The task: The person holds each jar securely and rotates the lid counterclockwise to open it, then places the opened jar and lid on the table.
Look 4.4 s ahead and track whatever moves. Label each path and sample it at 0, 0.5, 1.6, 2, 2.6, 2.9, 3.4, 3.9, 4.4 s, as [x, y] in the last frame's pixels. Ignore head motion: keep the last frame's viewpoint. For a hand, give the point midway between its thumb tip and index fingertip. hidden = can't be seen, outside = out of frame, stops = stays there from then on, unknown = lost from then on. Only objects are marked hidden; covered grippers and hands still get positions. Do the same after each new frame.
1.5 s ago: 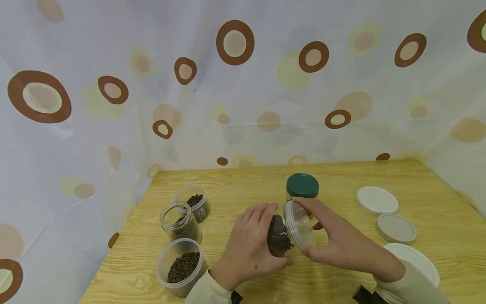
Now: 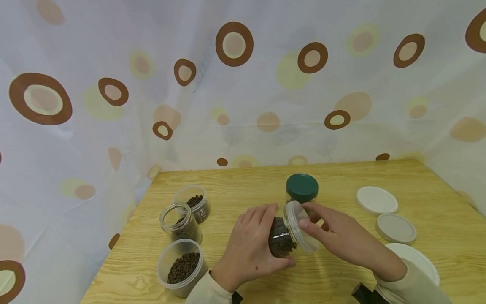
right hand: [301, 212] [299, 223] [304, 207] [298, 215] [299, 221] [300, 217] [301, 212] [295, 218] [297, 219]

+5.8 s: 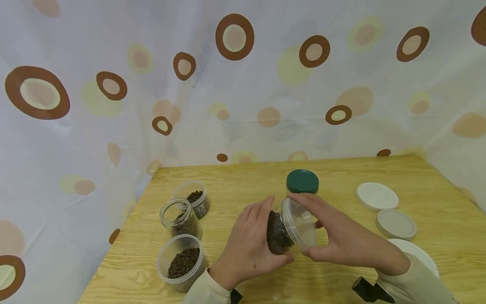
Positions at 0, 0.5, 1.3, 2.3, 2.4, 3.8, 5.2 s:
clear plastic jar of coffee beans: [276, 231] [279, 233] [283, 225] [255, 204] [253, 204] [239, 216] [217, 207]
clear plastic lid: [300, 224] [302, 225] [313, 217] [314, 219] [314, 220] [314, 224] [332, 218]
left hand: [289, 223] [290, 225] [288, 217] [260, 202] [258, 202] [251, 202] [260, 215]
right hand: [297, 217] [298, 218] [310, 211] [310, 212] [310, 212] [310, 217] [327, 214]

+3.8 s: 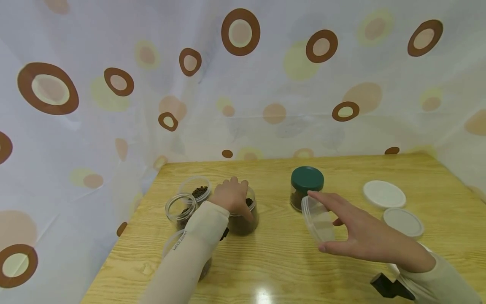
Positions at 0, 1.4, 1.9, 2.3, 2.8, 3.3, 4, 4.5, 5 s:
clear plastic jar of coffee beans: [243, 213] [223, 204] stops
clear plastic lid: [319, 221] [337, 216] [345, 208] [345, 209] [350, 212] stops
left hand: [256, 198] [265, 212] [274, 241] [280, 251] [279, 255] [279, 258] [280, 262] [285, 266] [288, 260]
right hand: [314, 215] [332, 212] [343, 204] [344, 207] [348, 211] [343, 204] [322, 183] [311, 180] [307, 180]

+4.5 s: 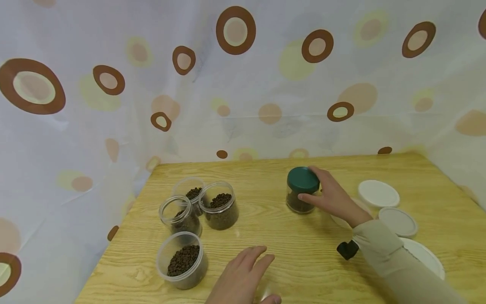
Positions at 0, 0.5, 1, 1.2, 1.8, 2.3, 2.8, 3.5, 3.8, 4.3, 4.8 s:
glass jar with dark contents (green-lidded): [301, 201] [301, 201] [301, 201] [301, 201] [301, 201] [302, 200] [303, 201] [298, 199] [296, 195] [293, 200] [291, 214]
green lid: [303, 179] [303, 179] [303, 179] [303, 179] [303, 179] [303, 179] [303, 180] [300, 177] [300, 171] [306, 187] [309, 204]
left hand: [284, 267] [287, 261] [284, 204] [285, 197] [288, 184] [300, 180] [305, 184] [303, 183] [304, 176] [307, 192] [305, 206]
right hand: [307, 180] [304, 179] [306, 180] [310, 181] [320, 189] [327, 194] [330, 195] [333, 193] [331, 191] [327, 187] [313, 195]

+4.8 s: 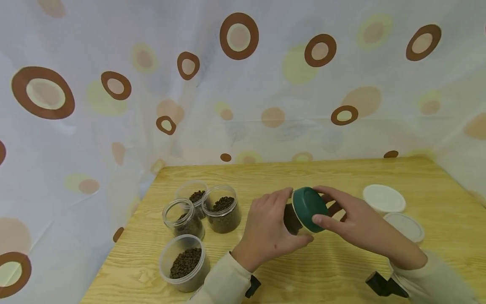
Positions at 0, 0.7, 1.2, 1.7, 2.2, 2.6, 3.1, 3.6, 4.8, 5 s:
glass jar with dark contents (green-lidded): [292, 218] [286, 225] [284, 227] [282, 231] [282, 230] [284, 233] [283, 235] [280, 239] stops
green lid: [311, 209] [303, 216] [304, 218] [304, 223] [302, 221] [303, 226] [302, 227] [302, 233] [296, 231] [296, 231]
left hand: [307, 210] [299, 218] [300, 221] [302, 225] [298, 223] [299, 227] [298, 227] [300, 232] [293, 231] [292, 230]
right hand: [315, 199] [300, 209] [301, 214] [299, 219] [303, 212] [305, 214] [298, 222] [299, 225] [299, 218] [297, 221]

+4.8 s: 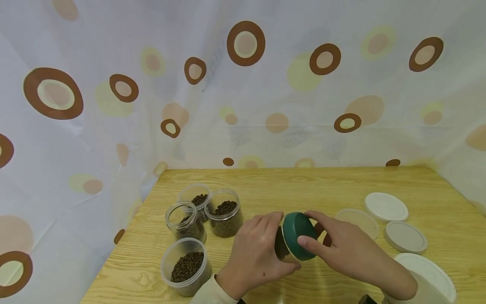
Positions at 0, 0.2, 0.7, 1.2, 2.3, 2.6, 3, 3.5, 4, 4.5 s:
right hand: [303, 223] [300, 226] [302, 229] [300, 225] [298, 231] [298, 231] [300, 231] [303, 221] [297, 232] [300, 235]

